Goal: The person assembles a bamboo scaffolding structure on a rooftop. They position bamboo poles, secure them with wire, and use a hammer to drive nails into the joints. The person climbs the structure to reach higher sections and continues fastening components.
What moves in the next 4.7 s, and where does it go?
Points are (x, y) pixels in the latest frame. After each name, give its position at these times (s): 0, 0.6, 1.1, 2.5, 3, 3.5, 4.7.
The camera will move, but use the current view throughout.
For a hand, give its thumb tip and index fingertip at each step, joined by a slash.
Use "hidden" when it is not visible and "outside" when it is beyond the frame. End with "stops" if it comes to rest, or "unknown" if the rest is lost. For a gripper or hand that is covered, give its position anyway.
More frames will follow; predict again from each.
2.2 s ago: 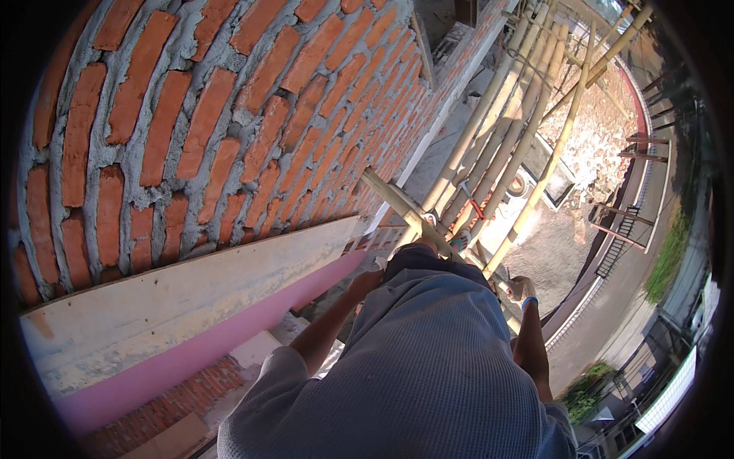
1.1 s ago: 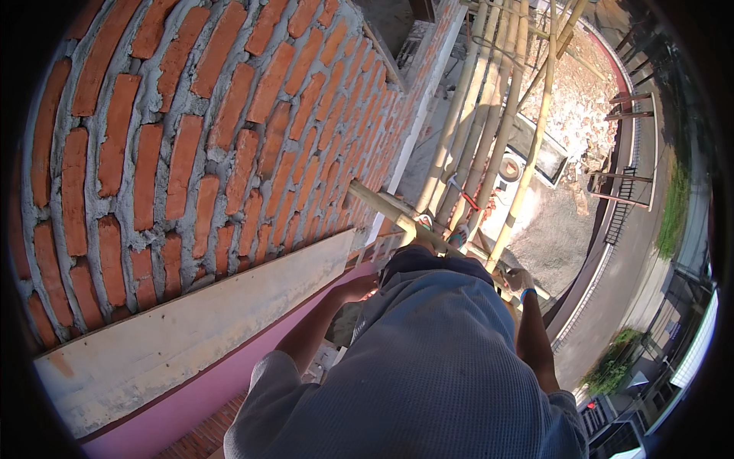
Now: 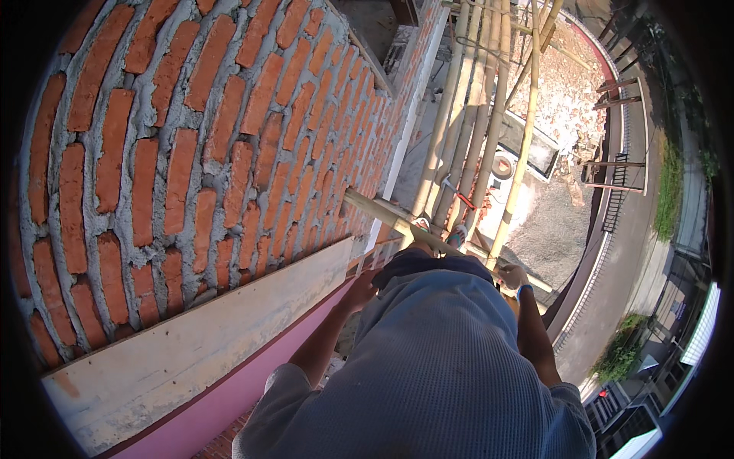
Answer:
left hand: (378, 286)/(381, 272) (381, 283)/(383, 281) (372, 276)/(378, 268) (358, 245)/(353, 250) (414, 215)/(408, 214) (372, 185)/(366, 188) (433, 116)/(428, 117)
right hand: (500, 271)/(499, 273) (500, 272)/(500, 275) (482, 269)/(481, 270) (555, 422)/(542, 411) (556, 423)/(537, 411) (555, 423)/(539, 407) outside

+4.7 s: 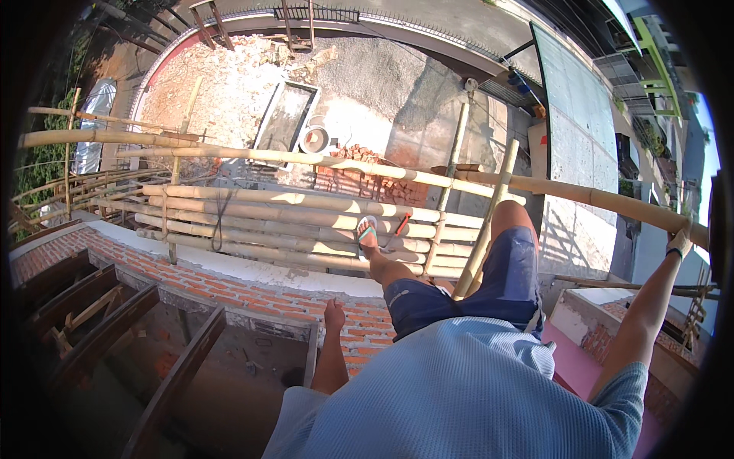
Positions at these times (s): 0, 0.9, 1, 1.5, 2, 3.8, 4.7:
small metal nails: hidden (551, 125) (596, 142) hidden hidden hidden hidden
short yellow bamboo pole: (419, 317) (419, 317) (419, 317) (469, 245) (472, 247) (477, 258) (486, 237)
left hand: (337, 301)/(337, 302) (561, 115)/(552, 123) (607, 131)/(601, 139) (638, 152)/(633, 163) (646, 159)/(639, 174) unknown
right hand: (690, 215)/(686, 221) (615, 261)/(622, 265) (555, 287)/(550, 284) (464, 261)/(468, 262) (470, 262)/(464, 270) (489, 221)/(485, 231) (481, 230)/(483, 237)

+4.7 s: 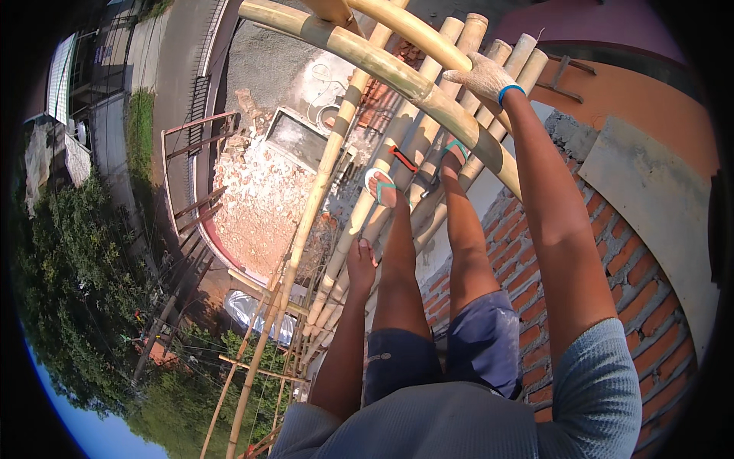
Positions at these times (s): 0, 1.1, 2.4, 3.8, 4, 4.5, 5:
claw hammer with red and blue handle: (408, 164) (408, 164) (411, 176) (517, 123) (511, 110) (487, 91) (495, 95)
short yellow bamboo pole: (464, 64) (471, 69) hidden (474, 108) (471, 100) (463, 91) (445, 95)
left hand: (363, 239)/(370, 250) (444, 29)/(434, 27) (464, 15)/(456, 10) (421, 40)/(408, 44) (420, 38)/(407, 42) (421, 39)/(412, 42) outside/(246, 2)
right hand: (444, 75)/(465, 63) (460, 81)/(473, 65) (413, 188)/(415, 190) (503, 150)/(511, 129) (497, 140)/(502, 118) (480, 120)/(485, 109) (489, 128)/(492, 116)

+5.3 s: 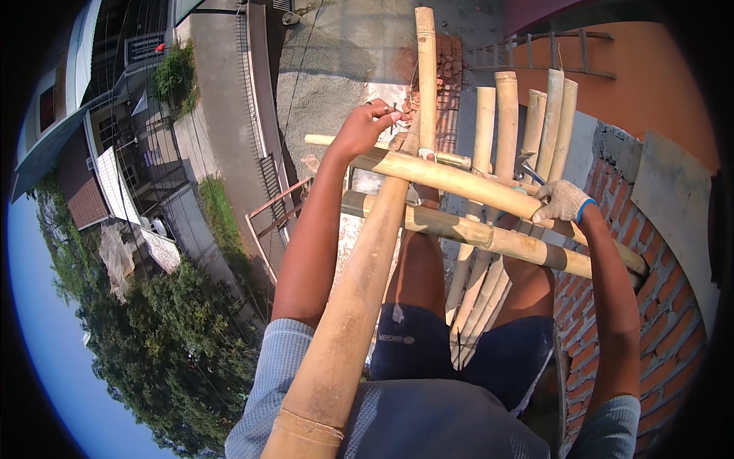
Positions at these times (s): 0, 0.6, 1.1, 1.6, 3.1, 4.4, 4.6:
claw hammer with red and blue handle: (537, 177) (483, 158) (484, 158) (476, 155) (498, 230) (470, 125) (462, 129)
small metal nails: (390, 111) (395, 122) (367, 127) (320, 221) hidden (355, 127) (404, 118)
short yellow bamboo pole: (487, 193) (476, 190) (481, 190) (494, 196) (540, 211) (492, 193) (486, 191)
left hand: (398, 116)/(398, 118) (399, 129)/(393, 140) (366, 120)/(373, 128) (308, 203)/(317, 216) (431, 276)/(442, 258) (343, 126)/(355, 130) (401, 115)/(404, 129)
right hand: (537, 224)/(540, 200) (490, 206)/(496, 188) (490, 205)/(495, 187) (476, 194)/(486, 184) (480, 272)/(484, 270) (473, 150)/(461, 120) (467, 147)/(466, 125)

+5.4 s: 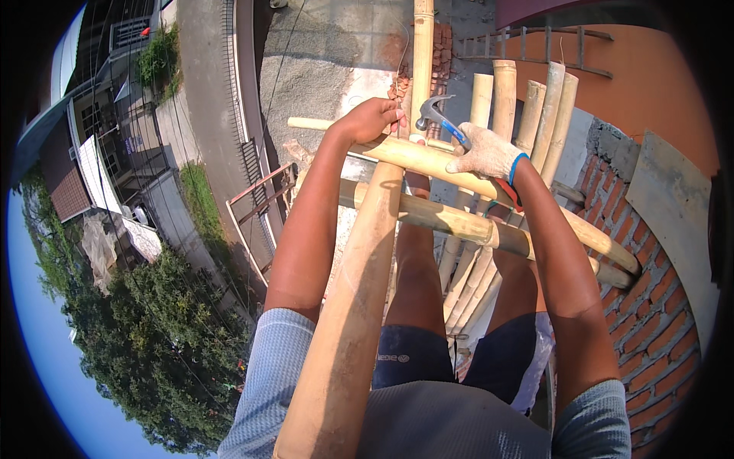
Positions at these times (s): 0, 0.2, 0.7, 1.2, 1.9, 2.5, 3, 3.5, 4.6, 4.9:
claw hammer with red and blue handle: (458, 135) (458, 135) (474, 96) (468, 131) (469, 132) (477, 98) (472, 85) (474, 69) (483, 56) (477, 76)
left hand: (401, 115)/(400, 127) (405, 116)/(402, 126) (409, 118)/(401, 123) (410, 116)/(403, 129) (409, 116)/(405, 130) (413, 119)/(407, 131) (414, 120)/(405, 130) (415, 122)/(407, 132) (414, 130)/(408, 137) (415, 128)/(412, 138)
right hand: (451, 170)/(462, 148) (454, 169)/(460, 146) (474, 107)/(478, 118) (460, 152)/(474, 153) (460, 147)/(470, 151) (480, 98)/(479, 107) (472, 92)/(479, 111) (473, 80)/(485, 97) (476, 70)/(486, 89) (471, 88)/(482, 103)

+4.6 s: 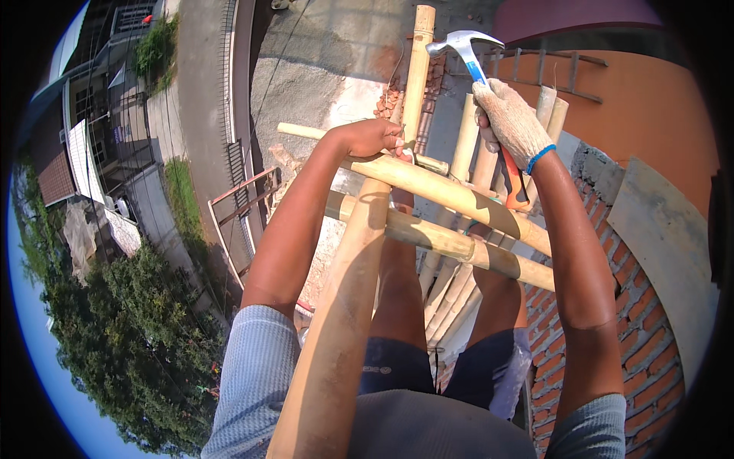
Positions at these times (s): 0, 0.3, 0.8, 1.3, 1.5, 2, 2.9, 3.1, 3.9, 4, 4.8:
claw hammer with red and blue handle: (479, 79) (471, 98) (461, 126) (457, 124) (480, 83) (464, 102) (464, 94) (505, 43) (504, 46) (449, 127) (413, 116)
right hand: (471, 93)/(478, 112) (464, 110)/(473, 125) (469, 136)/(470, 147) (462, 123)/(471, 138) (473, 98)/(479, 118) (462, 103)/(476, 119) (463, 94)/(477, 110) (492, 55)/(496, 76) (485, 64)/(492, 88) (459, 94)/(473, 113) (405, 127)/(409, 132)

